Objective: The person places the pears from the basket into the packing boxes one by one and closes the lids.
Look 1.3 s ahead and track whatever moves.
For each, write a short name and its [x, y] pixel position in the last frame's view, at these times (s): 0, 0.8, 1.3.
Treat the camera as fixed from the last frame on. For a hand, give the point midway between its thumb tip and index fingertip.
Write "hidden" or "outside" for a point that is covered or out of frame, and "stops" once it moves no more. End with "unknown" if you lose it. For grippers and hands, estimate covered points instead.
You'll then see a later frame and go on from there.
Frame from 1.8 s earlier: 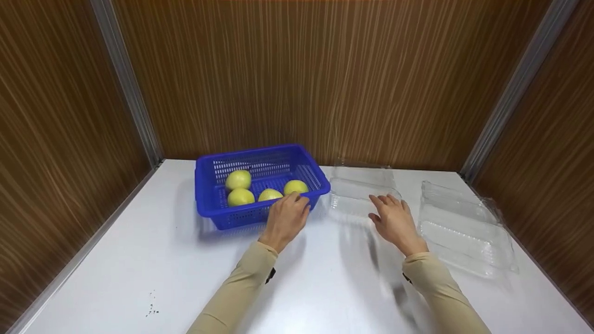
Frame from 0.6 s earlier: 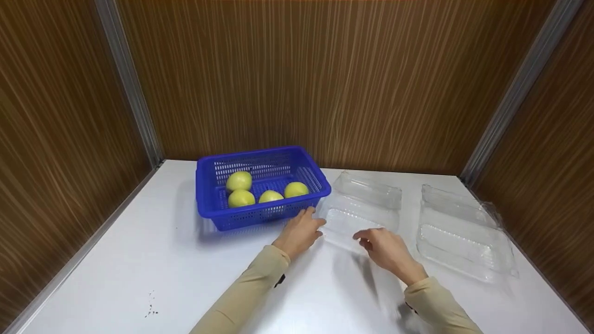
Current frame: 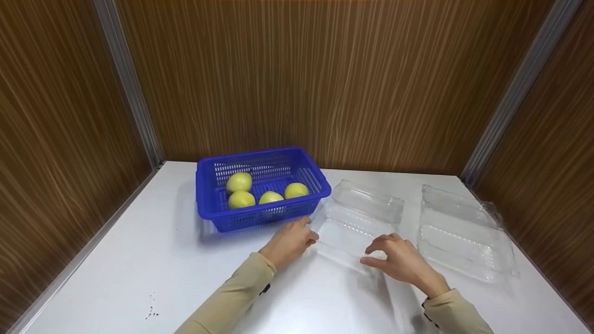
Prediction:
left hand: [321, 238] [318, 233] [299, 204]
right hand: [368, 255] [370, 271] [371, 274]

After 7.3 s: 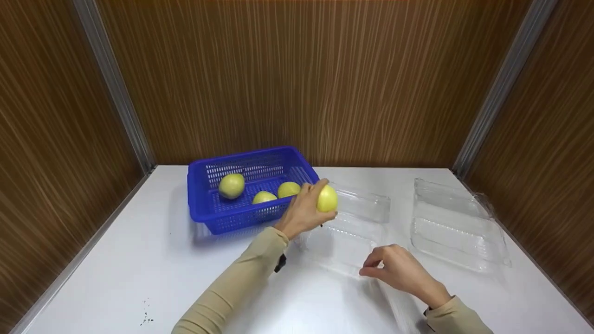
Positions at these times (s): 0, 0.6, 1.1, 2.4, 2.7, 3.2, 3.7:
yellow pear: [325, 199] [348, 227] [362, 240] stops
left hand: [337, 194] [362, 225] [374, 239] [369, 226] [368, 225] [346, 202] [294, 182]

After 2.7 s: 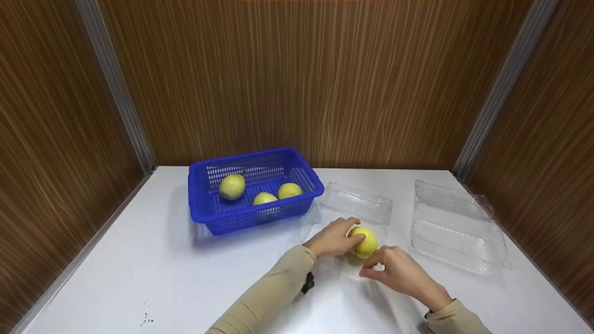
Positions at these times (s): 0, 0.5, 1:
left hand: [368, 227] [346, 203] [295, 183]

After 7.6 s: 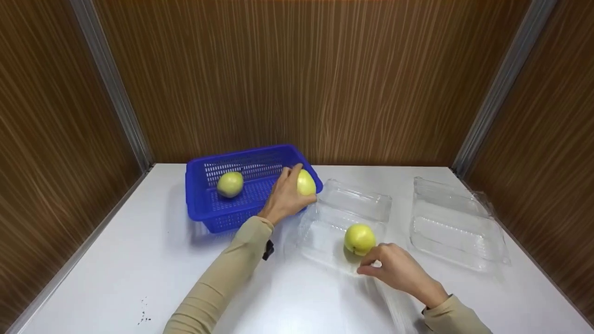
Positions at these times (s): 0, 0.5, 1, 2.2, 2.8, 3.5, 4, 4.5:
clear plastic clamshell box: [346, 228] [346, 228] [346, 228] [346, 228] [346, 228] [348, 223] [351, 221] [353, 215]
yellow pear: [303, 184] [315, 195] [324, 219] [323, 233] [318, 232] [324, 232] stops
left hand: [313, 178] [328, 190] [338, 214] [340, 224] [318, 220] [301, 227] [307, 223] [309, 222]
right hand: [364, 269] [364, 269] [365, 269] [367, 252] [386, 215] [388, 209] [393, 206] [401, 200]

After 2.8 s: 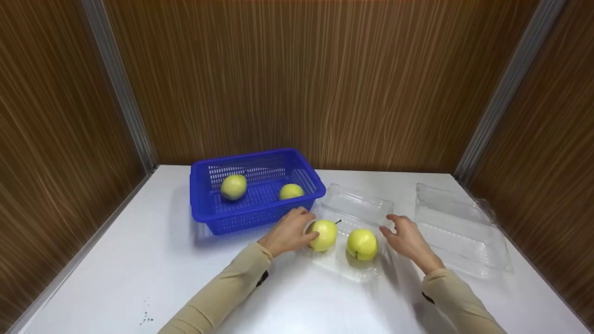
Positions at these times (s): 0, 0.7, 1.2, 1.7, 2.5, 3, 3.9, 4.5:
clear plastic clamshell box: [350, 231] [350, 227] [353, 225] [356, 219] [361, 221] [361, 225] [354, 238] [353, 240]
left hand: [321, 224] [304, 230] [310, 227] [311, 226] [316, 224] [317, 223] [314, 226] [315, 230]
right hand: [389, 220] [390, 214] [396, 212] [404, 206] [410, 207] [416, 207] [400, 214] [395, 221]

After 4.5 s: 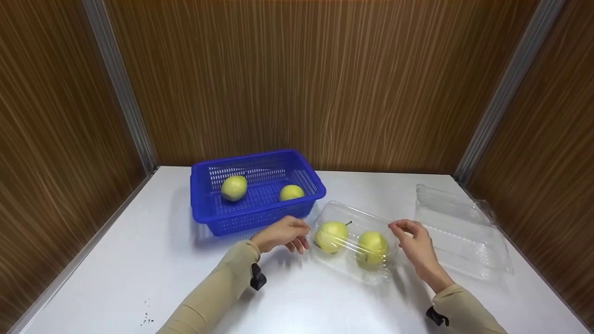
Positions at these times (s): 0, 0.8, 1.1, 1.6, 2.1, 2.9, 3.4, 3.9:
clear plastic clamshell box: [354, 241] [354, 243] [354, 242] [355, 242] [353, 241] [353, 233] [356, 224] [359, 214]
yellow pear: [372, 248] [372, 248] [372, 248] [372, 248] [371, 245] [370, 234] [371, 227] [373, 219]
yellow pear: [331, 237] [331, 237] [331, 237] [331, 237] [331, 236] [331, 230] [335, 223] [337, 211]
left hand: [315, 231] [317, 234] [317, 233] [317, 233] [316, 234] [318, 230] [321, 219] [316, 215]
right hand: [395, 222] [398, 237] [399, 245] [399, 247] [398, 247] [397, 247] [399, 241] [396, 232]

